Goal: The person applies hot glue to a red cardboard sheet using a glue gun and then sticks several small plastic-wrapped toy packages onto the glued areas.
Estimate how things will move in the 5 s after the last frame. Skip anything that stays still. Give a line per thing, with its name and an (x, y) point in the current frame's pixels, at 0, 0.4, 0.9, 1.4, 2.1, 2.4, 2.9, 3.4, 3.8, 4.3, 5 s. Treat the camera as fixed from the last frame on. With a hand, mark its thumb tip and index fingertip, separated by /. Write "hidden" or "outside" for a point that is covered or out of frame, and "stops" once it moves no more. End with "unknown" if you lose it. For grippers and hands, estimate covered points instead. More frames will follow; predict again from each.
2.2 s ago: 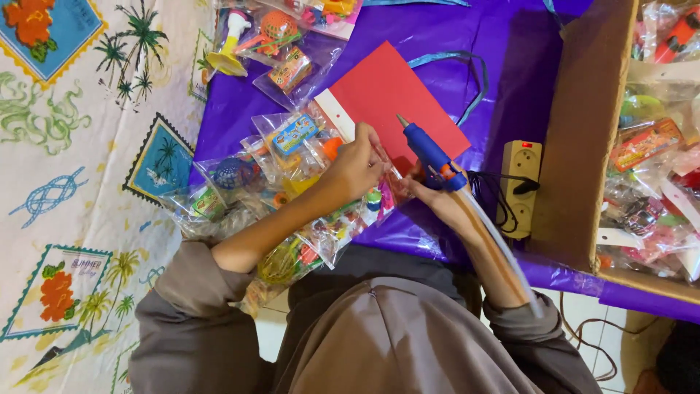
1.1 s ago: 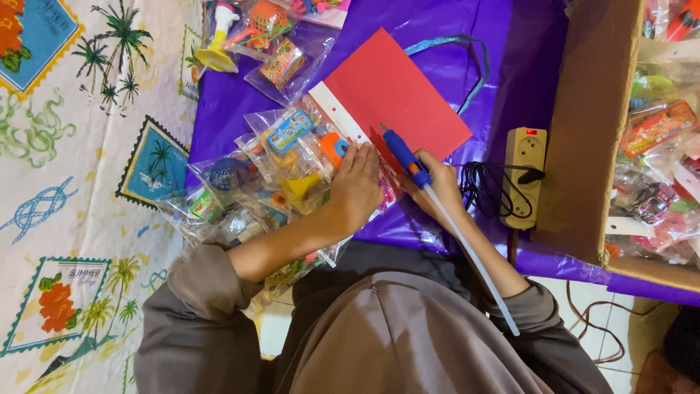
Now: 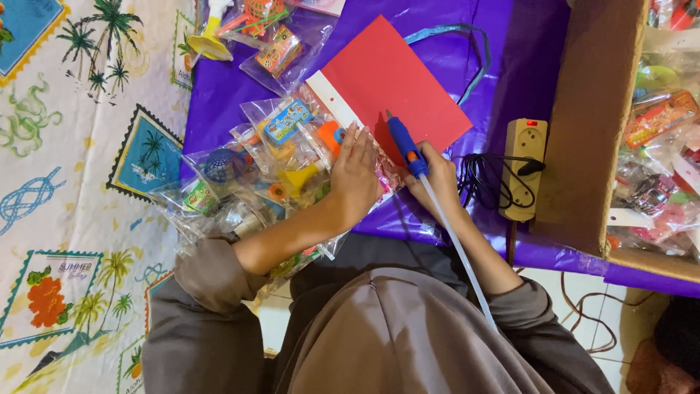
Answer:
blue hot glue gun: (406, 146) (408, 146) (406, 146) (406, 145) (403, 152) (410, 138) (459, 171) (425, 179) (421, 177) (418, 180) (416, 184)
left hand: (376, 179)/(374, 150) (378, 166)/(378, 147) (376, 173)/(376, 150) (378, 175)/(374, 151) (393, 204)/(377, 169) (392, 184)/(379, 157) (388, 155)/(381, 152) (380, 146)/(381, 143) (385, 147)/(383, 146) (386, 150)/(383, 147) (386, 155)/(382, 148)
right hand: (401, 172)/(410, 159) (403, 172)/(410, 159) (407, 174)/(411, 158) (407, 174)/(412, 159) (405, 173)/(406, 163) (399, 158)/(410, 152) (440, 181)/(441, 204) (414, 196)/(425, 196) (410, 192)/(421, 192) (411, 196)/(424, 199) (415, 203)/(427, 203)

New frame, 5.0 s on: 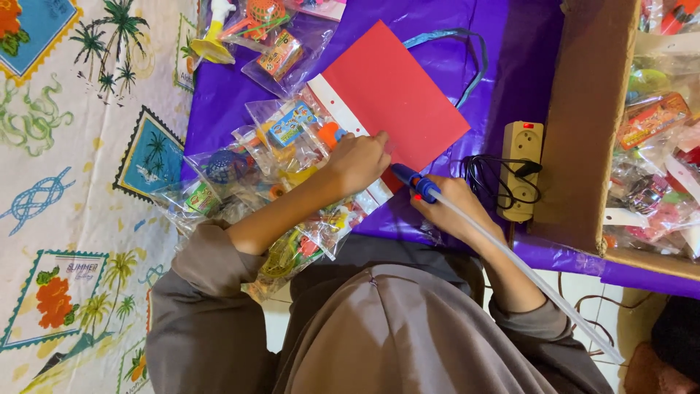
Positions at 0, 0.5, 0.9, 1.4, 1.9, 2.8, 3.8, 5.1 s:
blue hot glue gun: (416, 183) (439, 181) (447, 179) (447, 180) (452, 177) (433, 185) (421, 184) (457, 155)
clear toy packet with green label and pink toy: (348, 199) (344, 194) (340, 191) (339, 190) (337, 193) (338, 190) (338, 191) (333, 192)
left hand: (385, 155)/(382, 148) (392, 179)/(382, 165) (387, 194)/(380, 161) (380, 189)/(382, 164) (392, 200)/(384, 165) (384, 161)/(378, 162) (383, 161)/(380, 160) (392, 184)/(384, 167)
right hand: (414, 201)/(426, 202) (434, 199)/(449, 206) (440, 197)/(455, 208) (437, 197)/(450, 210) (440, 193)/(452, 203) (426, 203)/(437, 196) (416, 201)/(427, 197) (445, 165)/(453, 163)

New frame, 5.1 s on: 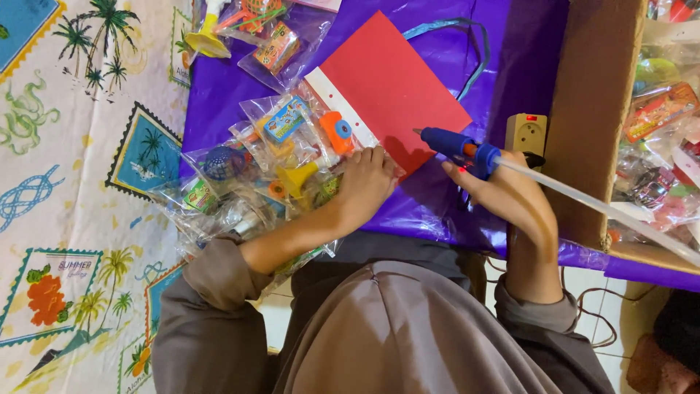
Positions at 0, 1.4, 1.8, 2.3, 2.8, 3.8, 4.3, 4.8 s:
blue hot glue gun: (459, 149) (449, 187) (434, 190) (428, 188) (430, 190) stops
left hand: (394, 180)/(385, 162) (401, 174)/(387, 174) (393, 164)/(385, 163) stops
right hand: (446, 160)/(455, 157) (446, 205)/(457, 207) (428, 208)/(439, 202) (420, 208)/(432, 198) (424, 211)/(436, 206) (422, 207)/(440, 208) (424, 209)/(444, 211) (428, 211)/(450, 216)

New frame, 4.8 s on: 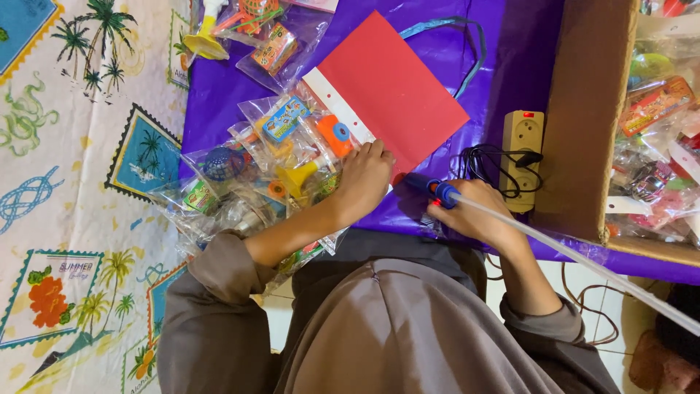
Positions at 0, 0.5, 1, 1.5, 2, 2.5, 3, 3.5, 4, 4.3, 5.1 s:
blue hot glue gun: (433, 188) (436, 190) (448, 128) (420, 97) (429, 101) (429, 101) (429, 101) (429, 101) (429, 101) (423, 97) (458, 120)
left hand: (393, 163)/(383, 164) (397, 170)/(385, 165) (396, 196)/(397, 167) (396, 192)/(398, 167) (397, 195)/(394, 163) (390, 183)/(391, 163) (388, 186)/(391, 164) (387, 186)/(392, 163) (387, 187)/(391, 165) (391, 188)/(390, 163) (465, 200)/(460, 193)
right hand: (427, 208)/(449, 212) (431, 206)/(449, 212) (433, 151)/(444, 128) (449, 117)/(430, 90) (428, 179)/(410, 159) (420, 208)/(403, 173) (419, 203)/(406, 176) (417, 206)/(405, 176) (443, 153)/(434, 121) (458, 124)/(441, 86) (421, 138)/(425, 119)

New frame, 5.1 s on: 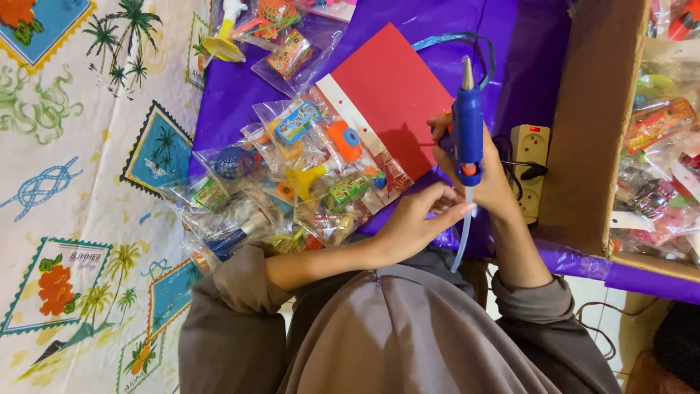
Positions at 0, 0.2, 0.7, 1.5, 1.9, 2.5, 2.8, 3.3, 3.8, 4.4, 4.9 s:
blue hot glue gun: (468, 131) (464, 129) (462, 123) (467, 122) (468, 121) (473, 89) (446, 86) (413, 86) (393, 59) (406, 73) (410, 73)
clear toy packet with green label and pink toy: (349, 192) (349, 192) (349, 192) (349, 192) (349, 192) (342, 193) (340, 194) (336, 195) (333, 192) stops
left hand: (472, 209)/(467, 202) (471, 206)/(459, 196) (456, 181)/(461, 186) (455, 179)/(470, 193) (455, 181)/(471, 196) (415, 159)/(427, 143) (393, 171)/(392, 157) (390, 192)/(385, 166) (387, 189)/(385, 166) (387, 189)/(386, 165) (390, 183)/(390, 167)
right hand: (431, 147)/(437, 129) (425, 147)/(436, 128) (419, 143)/(433, 123) (422, 142)/(433, 118) (424, 142)/(435, 114) (438, 122)/(431, 101) (435, 111)/(424, 114) (416, 102)/(409, 113) (404, 66)/(395, 70) (415, 84)/(430, 88) (434, 107)/(433, 93)

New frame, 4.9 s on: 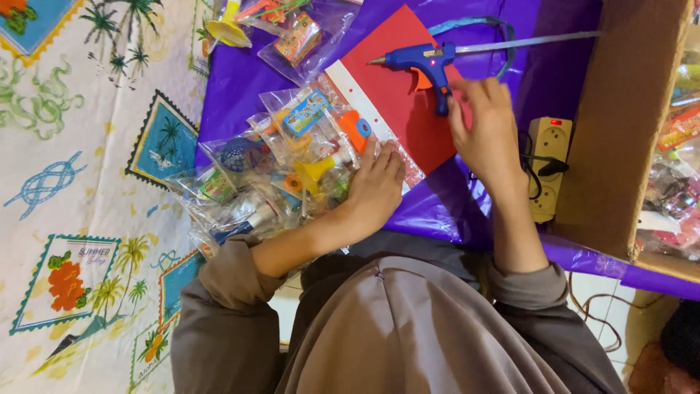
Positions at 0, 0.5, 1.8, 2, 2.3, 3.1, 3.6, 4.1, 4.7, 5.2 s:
clear toy packet with green label and pink toy: (343, 186) (349, 186) (363, 199) (366, 198) (368, 197) (362, 200) (366, 199) (366, 199) (365, 200) (370, 193)
left hand: (403, 179)/(403, 162) (402, 196)/(401, 161) (386, 140)/(393, 129) (389, 150)/(391, 144) (387, 150)/(386, 148) (390, 156)/(386, 152) (386, 155)/(387, 147) (382, 160)/(387, 151) (382, 156)/(388, 147) (400, 164)/(392, 156)
right hand: (454, 100)/(453, 85) (420, 169)/(422, 149) (408, 170)/(401, 157) (408, 173)/(402, 158) (411, 177)/(407, 164) (416, 177)/(411, 166) stops

